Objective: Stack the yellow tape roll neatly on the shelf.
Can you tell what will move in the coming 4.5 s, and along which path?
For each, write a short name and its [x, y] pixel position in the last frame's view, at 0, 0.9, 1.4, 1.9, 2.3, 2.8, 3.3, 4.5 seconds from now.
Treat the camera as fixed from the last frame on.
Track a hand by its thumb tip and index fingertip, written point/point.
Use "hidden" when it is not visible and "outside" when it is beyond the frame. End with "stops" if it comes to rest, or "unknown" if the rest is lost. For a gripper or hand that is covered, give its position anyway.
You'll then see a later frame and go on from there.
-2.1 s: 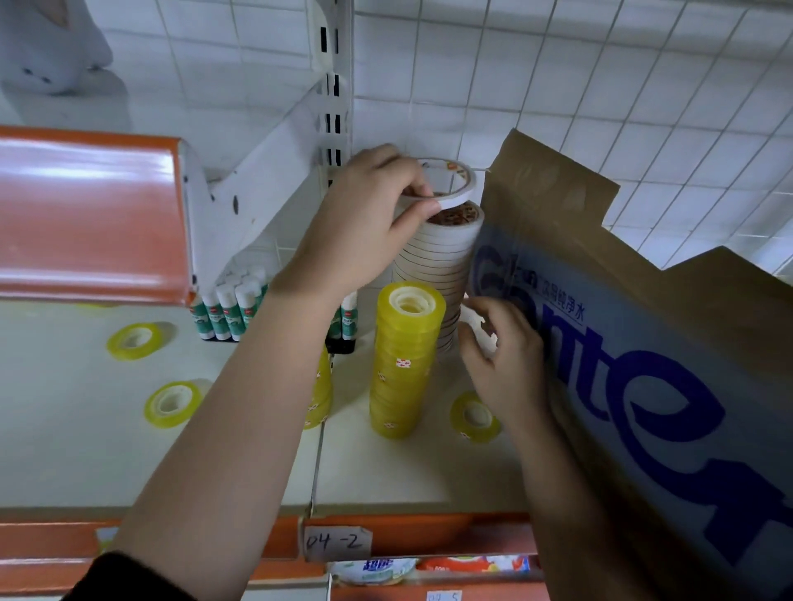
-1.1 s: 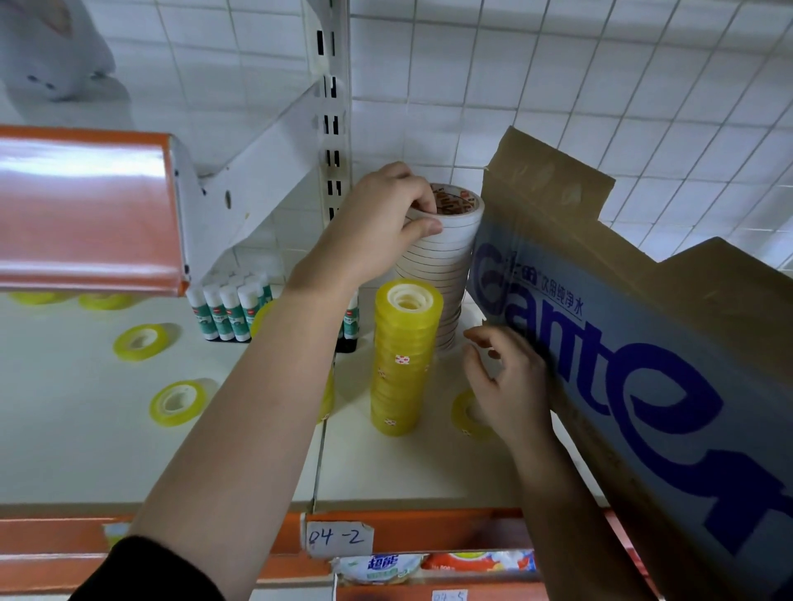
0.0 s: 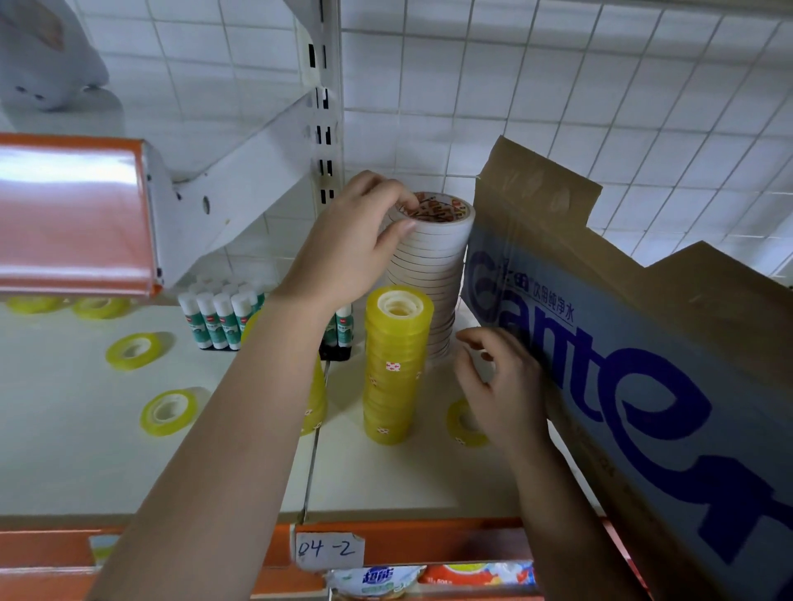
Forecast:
left hand: [409, 218]/[410, 202] [216, 360]/[232, 343] outside outside outside outside outside outside
right hand: [462, 348]/[457, 340] [381, 409]/[377, 399] outside outside outside outside outside outside

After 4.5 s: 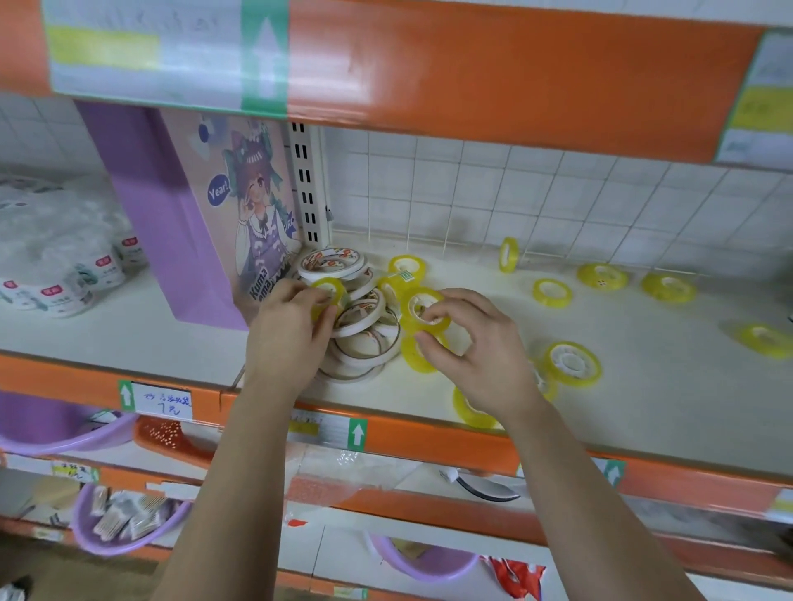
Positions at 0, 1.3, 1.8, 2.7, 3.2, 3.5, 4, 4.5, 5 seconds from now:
yellow tape roll: [425, 309] outside outside outside outside outside outside outside hidden
yellow tape roll: [327, 296] outside outside outside outside outside outside outside outside
left hand: [329, 306]/[322, 292] outside outside outside outside outside outside outside outside
right hand: [420, 334]/[424, 321] outside outside outside outside outside outside outside outside

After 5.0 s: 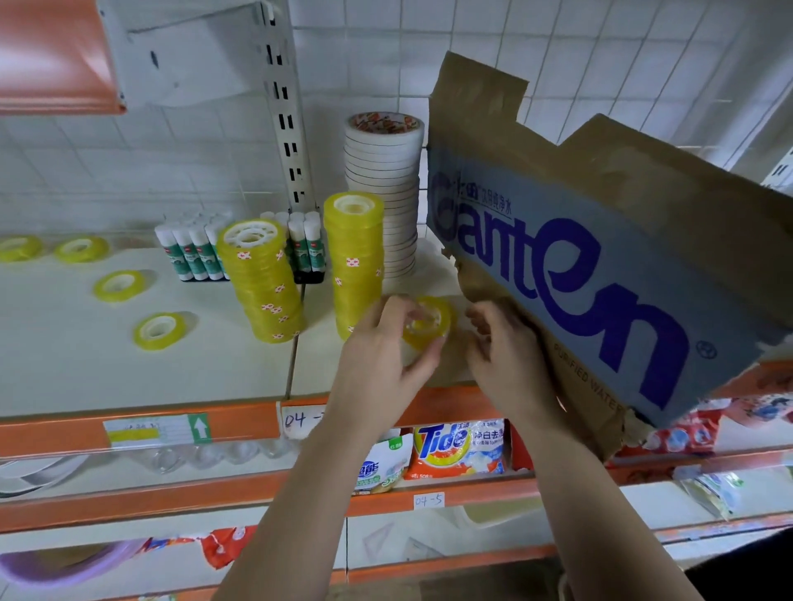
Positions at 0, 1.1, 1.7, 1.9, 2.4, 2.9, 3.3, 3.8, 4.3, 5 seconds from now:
yellow tape roll: [425, 321] [436, 306] stops
left hand: [441, 337]/[420, 315] [441, 327]/[423, 294] [442, 338]/[426, 290] [377, 338]/[374, 317] outside outside outside outside outside outside
right hand: [466, 338]/[464, 314] [471, 343]/[471, 343] [466, 334]/[465, 326] [429, 331]/[426, 325] [144, 365]/[135, 351] outside outside outside outside outside

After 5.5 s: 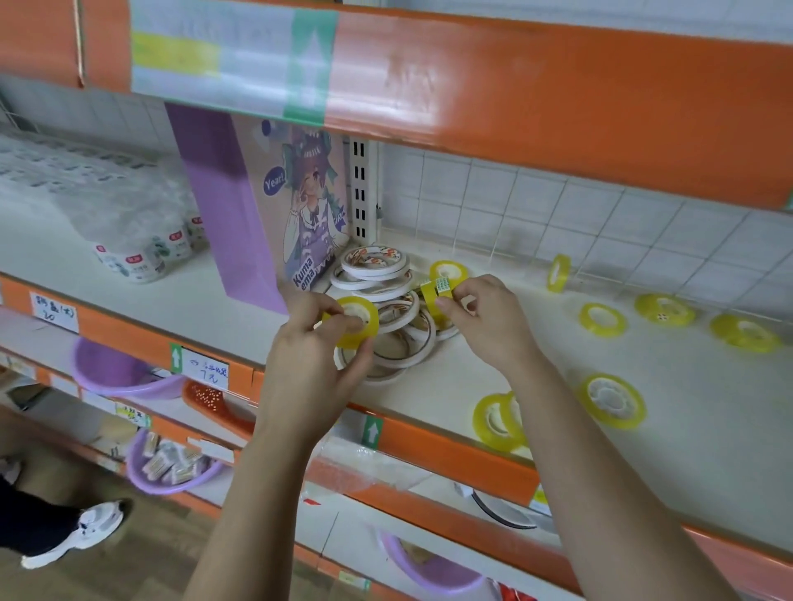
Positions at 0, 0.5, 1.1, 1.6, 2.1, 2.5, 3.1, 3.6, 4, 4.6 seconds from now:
yellow tape roll: [352, 321] [471, 328] outside outside outside outside outside outside outside outside
yellow tape roll with green label: [442, 296] [569, 323] outside outside outside outside outside outside outside hidden
left hand: [364, 341]/[357, 325] [485, 351]/[469, 336] outside outside outside outside outside outside outside outside
right hand: [438, 299]/[450, 305] [550, 330]/[565, 338] outside outside outside outside outside outside outside outside

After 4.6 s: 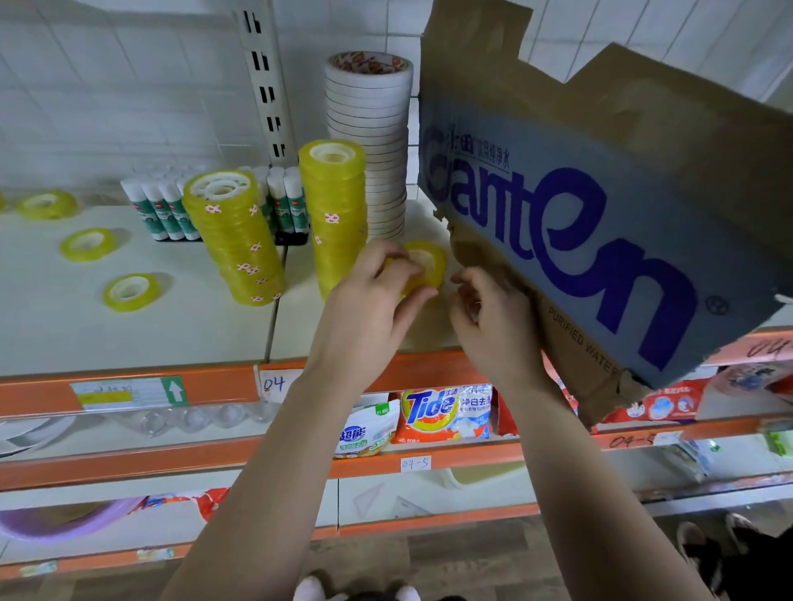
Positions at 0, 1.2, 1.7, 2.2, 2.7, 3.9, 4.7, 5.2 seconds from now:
yellow tape roll: [46, 204] [46, 204] [46, 204] [46, 204] [46, 204] [46, 202] [29, 209] [16, 222]
left hand: [429, 283]/[414, 271] [432, 271]/[419, 251] [427, 277]/[415, 244] [215, 319]/[212, 322] outside outside outside outside
right hand: [456, 297]/[454, 280] [456, 301]/[453, 297] [460, 299]/[457, 294] [312, 294]/[303, 281] outside [29, 216]/[46, 205] [8, 221]/[18, 214] outside

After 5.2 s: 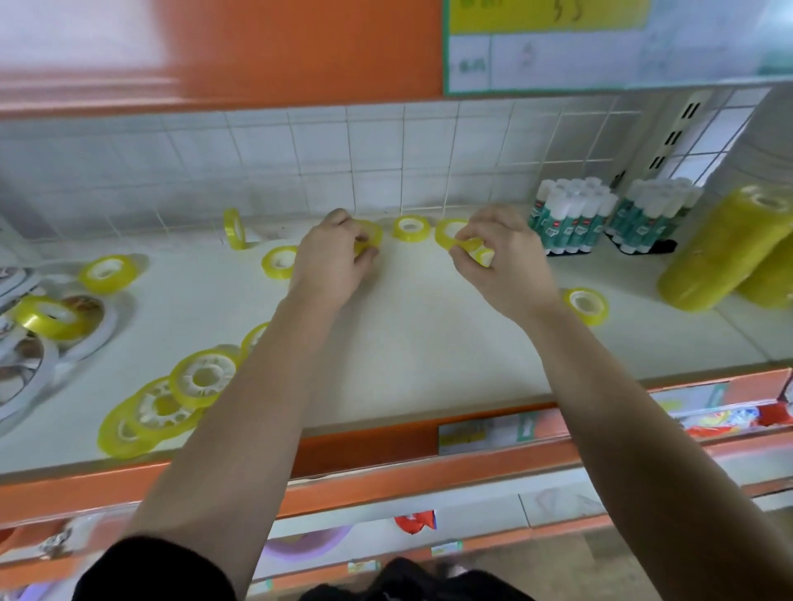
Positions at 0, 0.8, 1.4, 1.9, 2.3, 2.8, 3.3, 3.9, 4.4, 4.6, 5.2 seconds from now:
yellow tape roll: [475, 247] [687, 258] outside outside outside outside outside outside hidden hidden hidden
yellow tape roll: [363, 235] [581, 264] [704, 275] outside outside outside outside outside outside outside outside
left hand: [371, 246]/[362, 237] [609, 284]/[589, 273] [753, 295]/[722, 285] outside outside outside outside outside outside outside outside
right hand: [456, 248]/[459, 242] [693, 278]/[690, 263] outside outside outside outside outside outside outside outside outside

